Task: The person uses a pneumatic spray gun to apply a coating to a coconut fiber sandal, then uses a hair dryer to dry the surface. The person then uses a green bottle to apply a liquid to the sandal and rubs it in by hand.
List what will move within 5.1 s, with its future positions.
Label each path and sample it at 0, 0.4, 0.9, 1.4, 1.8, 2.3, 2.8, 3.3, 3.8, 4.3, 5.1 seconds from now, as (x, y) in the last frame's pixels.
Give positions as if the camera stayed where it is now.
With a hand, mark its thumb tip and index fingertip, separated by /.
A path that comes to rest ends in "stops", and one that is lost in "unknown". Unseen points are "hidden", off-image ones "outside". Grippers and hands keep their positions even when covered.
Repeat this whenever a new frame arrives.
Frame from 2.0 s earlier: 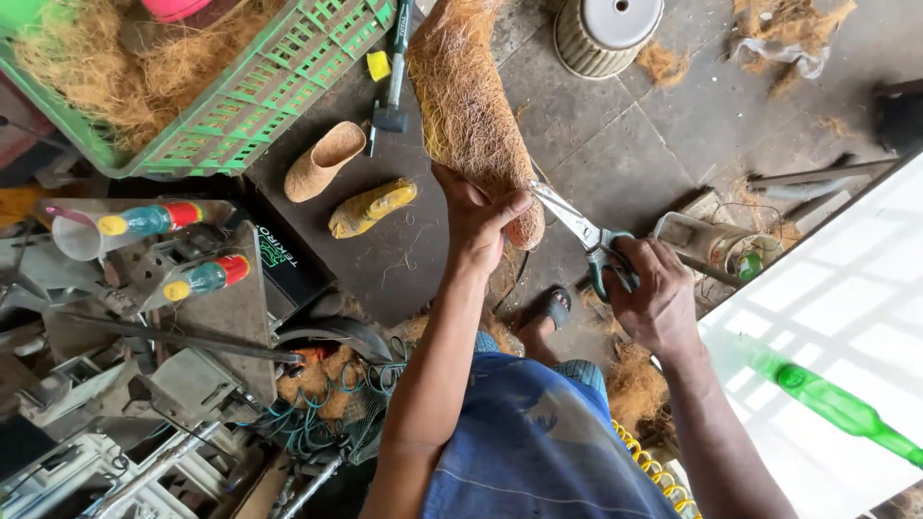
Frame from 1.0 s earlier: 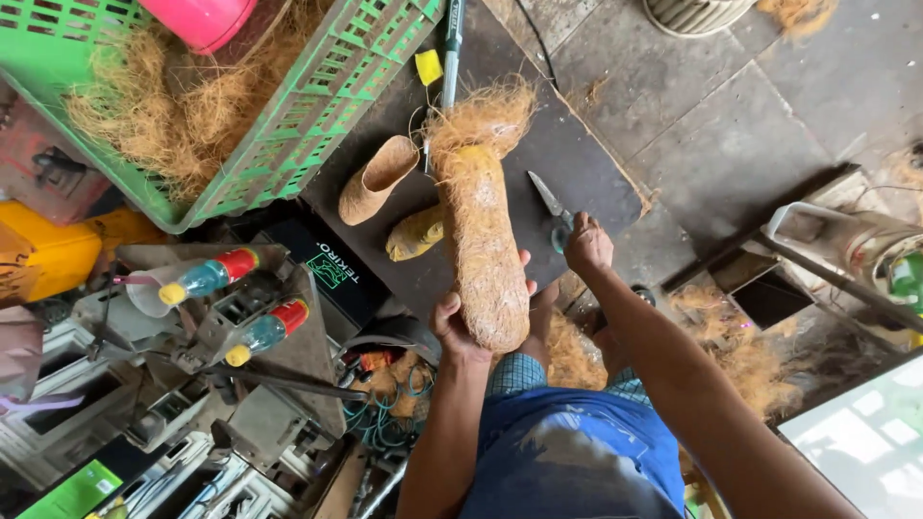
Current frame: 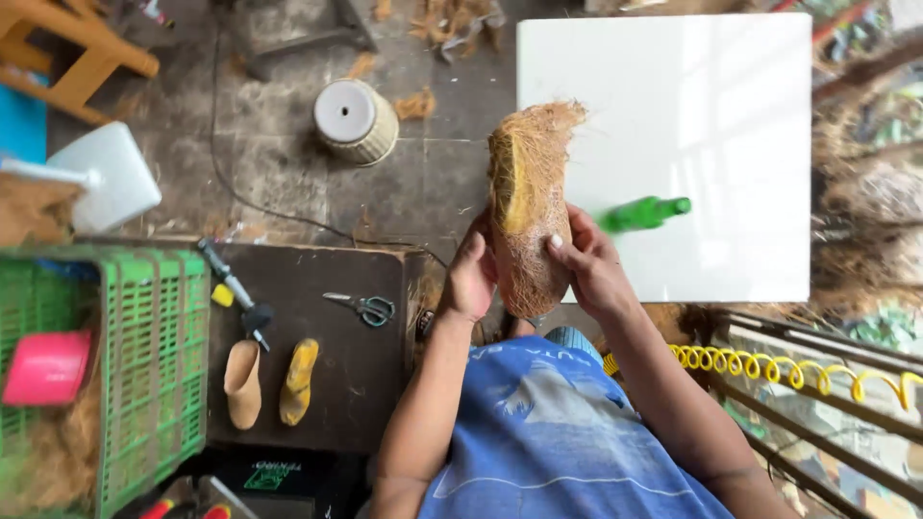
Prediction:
coconut fiber sandal on a yellow shoe last: (529, 209) (604, 192) (634, 192) (652, 201) (655, 206) (637, 228) (632, 219) (635, 215) (631, 209) (621, 215) (617, 213)
left hand: (477, 229)/(495, 203) (559, 204)/(580, 195) (586, 226)/(602, 205) (614, 213)/(633, 199) (630, 142)/(631, 112) (660, 143)/(668, 126) (636, 136)/(648, 160) (636, 157)/(658, 152) (640, 150)/(663, 181) (623, 115)/(618, 114) (623, 132)/(657, 148)
right hand: (547, 235)/(547, 196) (628, 237)/(651, 190) (723, 139)/(672, 109) (732, 126)/(695, 109) (718, 138)/(684, 126) (699, 155)/(674, 145) (711, 148)/(688, 129) (717, 142)/(676, 136) (709, 151)/(675, 132) (685, 149)/(654, 142) (668, 171)/(637, 175)

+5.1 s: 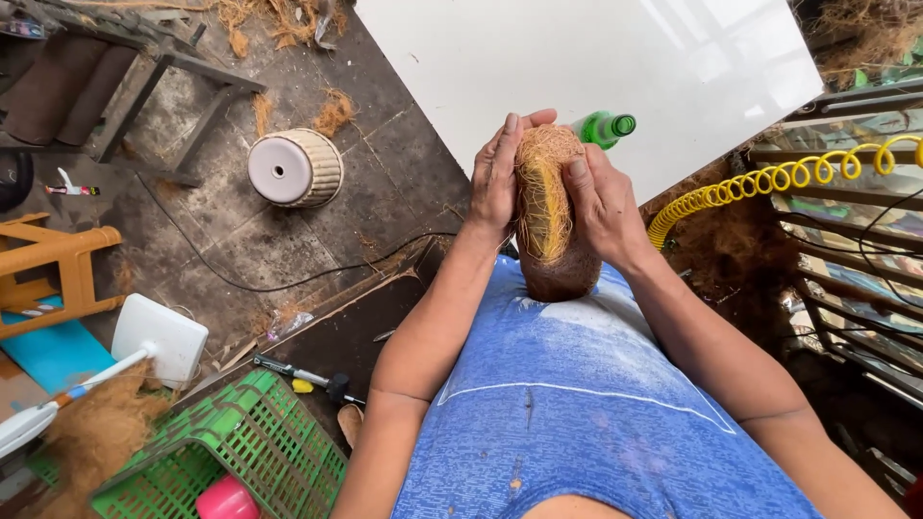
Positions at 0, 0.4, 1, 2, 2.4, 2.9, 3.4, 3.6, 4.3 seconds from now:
coconut fiber sandal on a yellow shoe last: (554, 213) (560, 212) (561, 204) (564, 209) (560, 208) (567, 207) (564, 186) (568, 186) (537, 170)
left hand: (511, 130)/(557, 113) (526, 125)/(551, 105) (517, 124)/(546, 108) (521, 127)/(568, 118) (517, 124)/(570, 124) (521, 123)/(584, 119) (554, 155)/(539, 119) (546, 153)/(558, 129) (495, 132)/(528, 126)
right hand: (576, 155)/(553, 156) (595, 163)/(574, 194) (604, 133)/(589, 107) (601, 95)/(541, 128) (603, 86)/(527, 124) (596, 92)/(535, 126) (630, 96)/(554, 115) (662, 66)/(565, 58) (585, 110)/(566, 63)

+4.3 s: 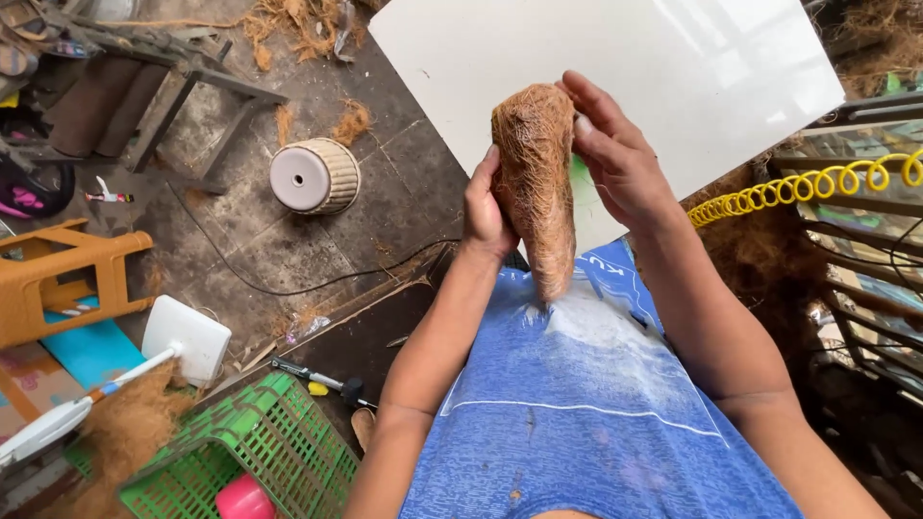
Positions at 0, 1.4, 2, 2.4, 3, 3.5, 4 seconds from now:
coconut fiber sandal on a yellow shoe last: (538, 187) (534, 217) (535, 211) (540, 219) (543, 216) (560, 193) (586, 178)
left hand: (497, 150)/(530, 142) (510, 211)/(517, 145) (520, 168)/(549, 130) (541, 176)/(551, 144) (548, 198)/(546, 149) (549, 241)/(521, 147) (537, 197)/(593, 195)
right hand: (583, 131)/(566, 82) (578, 132)/(527, 115) (545, 135)/(529, 99) (542, 150)/(541, 110) (536, 174)/(549, 106) (584, 183)/(585, 94) (663, 124)/(638, 76)

